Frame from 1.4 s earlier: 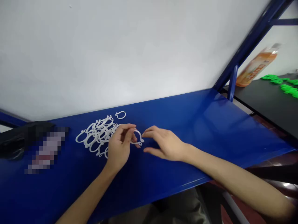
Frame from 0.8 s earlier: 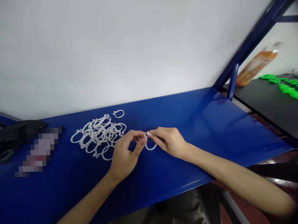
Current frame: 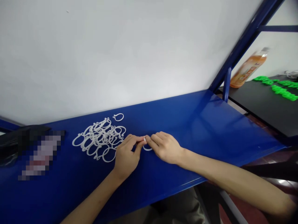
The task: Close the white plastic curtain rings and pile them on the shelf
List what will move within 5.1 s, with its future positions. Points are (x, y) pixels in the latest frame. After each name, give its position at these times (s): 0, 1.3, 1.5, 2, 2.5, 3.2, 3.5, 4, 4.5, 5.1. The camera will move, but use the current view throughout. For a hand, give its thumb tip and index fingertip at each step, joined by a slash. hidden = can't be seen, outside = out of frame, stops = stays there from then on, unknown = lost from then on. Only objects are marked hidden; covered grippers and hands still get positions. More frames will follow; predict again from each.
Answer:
white plastic curtain ring: (148, 144) (172, 117) stops
white plastic curtain ring: (119, 117) (155, 134) (155, 134) (151, 139) (152, 144) (178, 113) (174, 115) (180, 112) stops
white plastic curtain ring: hidden hidden hidden hidden hidden hidden (121, 133) (127, 130) (148, 143) (150, 142)
left hand: (145, 140)/(146, 141) (153, 142)/(156, 144) (153, 143)/(156, 142) (149, 134)/(147, 131) (148, 137)/(148, 140) (131, 131)/(132, 128) (130, 132)/(124, 125) (128, 133)/(129, 120) (147, 144)/(154, 131) (143, 136)/(140, 137)
right hand: (150, 142)/(146, 139) (151, 135)/(149, 139) (151, 133)/(152, 135) (152, 133)/(152, 133) (153, 141)/(150, 143) (171, 114)/(175, 112) (170, 116)/(171, 118) (175, 110)/(177, 109) (150, 138)/(152, 133) (150, 137)/(150, 137)

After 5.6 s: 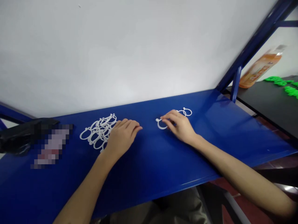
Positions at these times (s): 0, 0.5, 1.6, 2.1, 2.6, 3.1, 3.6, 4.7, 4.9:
white plastic curtain ring: (162, 124) (184, 112) (184, 112) (184, 112) (184, 112) hidden hidden hidden hidden
white plastic curtain ring: hidden hidden (151, 135) (157, 138) (157, 146) (182, 110) (180, 109) stops
white plastic curtain ring: hidden hidden hidden hidden hidden (126, 139) (140, 138) (158, 146) (158, 142)
left hand: (140, 128)/(138, 128) (124, 132)/(126, 130) (148, 133)/(149, 128) (153, 135)/(153, 131) (153, 138)/(152, 140) (128, 135)/(130, 135) (140, 132)/(144, 132) (152, 140)/(153, 146) (153, 138)/(153, 142)
right hand: (165, 120)/(161, 120) (183, 107)/(184, 103) (151, 137)/(154, 134) (156, 132)/(156, 135) (157, 141)/(154, 144) (184, 106)/(182, 103) (178, 107)/(177, 105) (158, 142)/(153, 143) (157, 139)/(153, 140)

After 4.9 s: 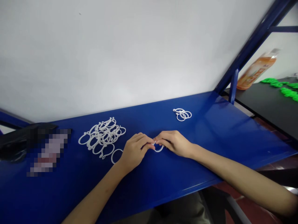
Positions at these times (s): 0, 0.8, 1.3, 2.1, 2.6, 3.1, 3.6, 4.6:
white plastic curtain ring: (158, 146) (185, 108) (184, 110) hidden hidden hidden hidden hidden
white plastic curtain ring: hidden hidden hidden (131, 127) (151, 136) (154, 152) (155, 136) (180, 112)
left hand: (153, 142)/(153, 146) (148, 140)/(149, 139) (131, 132)/(135, 129) (132, 132)/(132, 132) (155, 148)/(153, 145) (156, 146)/(151, 147) (148, 136)/(145, 134) (125, 133)/(127, 127)
right hand: (158, 142)/(153, 144) (187, 106)/(185, 107) (185, 107)/(183, 109) (186, 101)/(186, 101) (154, 139)/(152, 140) (154, 147)/(152, 150) (158, 133)/(151, 130) (178, 108)/(178, 109)

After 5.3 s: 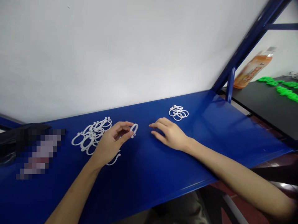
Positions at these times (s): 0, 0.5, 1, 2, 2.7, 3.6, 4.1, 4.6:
white plastic curtain ring: (134, 130) (147, 135) (151, 143) (159, 120) (177, 107) hidden hidden hidden
white plastic curtain ring: hidden hidden hidden hidden hidden (119, 141) (139, 142) (145, 142)
left hand: (133, 132)/(132, 126) (143, 138)/(145, 136) (146, 139)/(146, 137) (132, 133)/(135, 128) (124, 136)/(125, 133) (120, 134)/(121, 135) (137, 137)/(134, 137) (139, 138)/(137, 138)
right hand: (153, 132)/(149, 127) (154, 135)/(147, 136) (152, 137)/(150, 138) (161, 117)/(160, 118) (176, 102)/(175, 103) (146, 137)/(146, 136) (142, 140)/(140, 133) (145, 137)/(143, 138)

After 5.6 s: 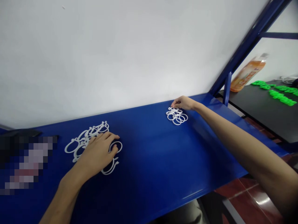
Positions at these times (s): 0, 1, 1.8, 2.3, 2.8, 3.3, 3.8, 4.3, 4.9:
white plastic curtain ring: (116, 147) (125, 140) (145, 151) (147, 161) (183, 111) (186, 112) (186, 112) hidden hidden
white plastic curtain ring: (108, 166) (108, 166) (108, 166) (108, 166) (108, 166) (108, 166) (108, 166) (107, 166) (118, 156)
white plastic curtain ring: (109, 169) (109, 169) (109, 169) (109, 169) (109, 169) (109, 169) (109, 169) (109, 169) (119, 158)
left hand: (116, 143)/(119, 139) (121, 136)/(119, 137) (142, 146)/(141, 144) (142, 148)/(144, 156) (126, 138)/(124, 136) (121, 138)/(121, 135) (112, 146)/(122, 140) (117, 162)/(119, 155) (126, 147)/(127, 149)
right hand: (173, 107)/(172, 108) (165, 105)/(163, 103) (145, 148)/(147, 146) (147, 156)/(146, 160) (180, 110)/(177, 109) (186, 110)/(184, 110) (186, 110)/(185, 110) (188, 104)/(188, 105) (159, 126)/(155, 124)

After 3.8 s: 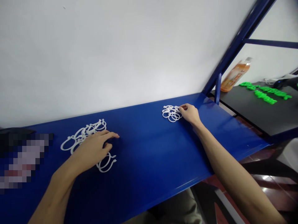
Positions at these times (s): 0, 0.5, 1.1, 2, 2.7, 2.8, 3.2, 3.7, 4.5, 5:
white plastic curtain ring: (104, 161) (105, 160) (115, 151) (141, 144) (141, 150) (141, 150) (143, 150) (143, 149) (169, 111) (179, 108)
white plastic curtain ring: (106, 166) (106, 166) (117, 154) hidden (113, 143) stops
left hand: (110, 142)/(119, 137) (115, 157)/(117, 152) (123, 143)/(124, 146) (134, 135)/(136, 135) (137, 141)/(137, 144) (137, 142)/(137, 144) (140, 144)/(137, 146) (138, 142)/(137, 145) (129, 137)/(128, 136) (122, 137)/(121, 134)
right hand: (181, 108)/(180, 108) (182, 102)/(183, 104) (155, 122)/(152, 121) (140, 139)/(141, 138) (142, 145)/(141, 149) (142, 145)/(141, 148) (143, 142)/(142, 146) (143, 142)/(141, 145) (167, 108)/(164, 109) (179, 106)/(177, 107)

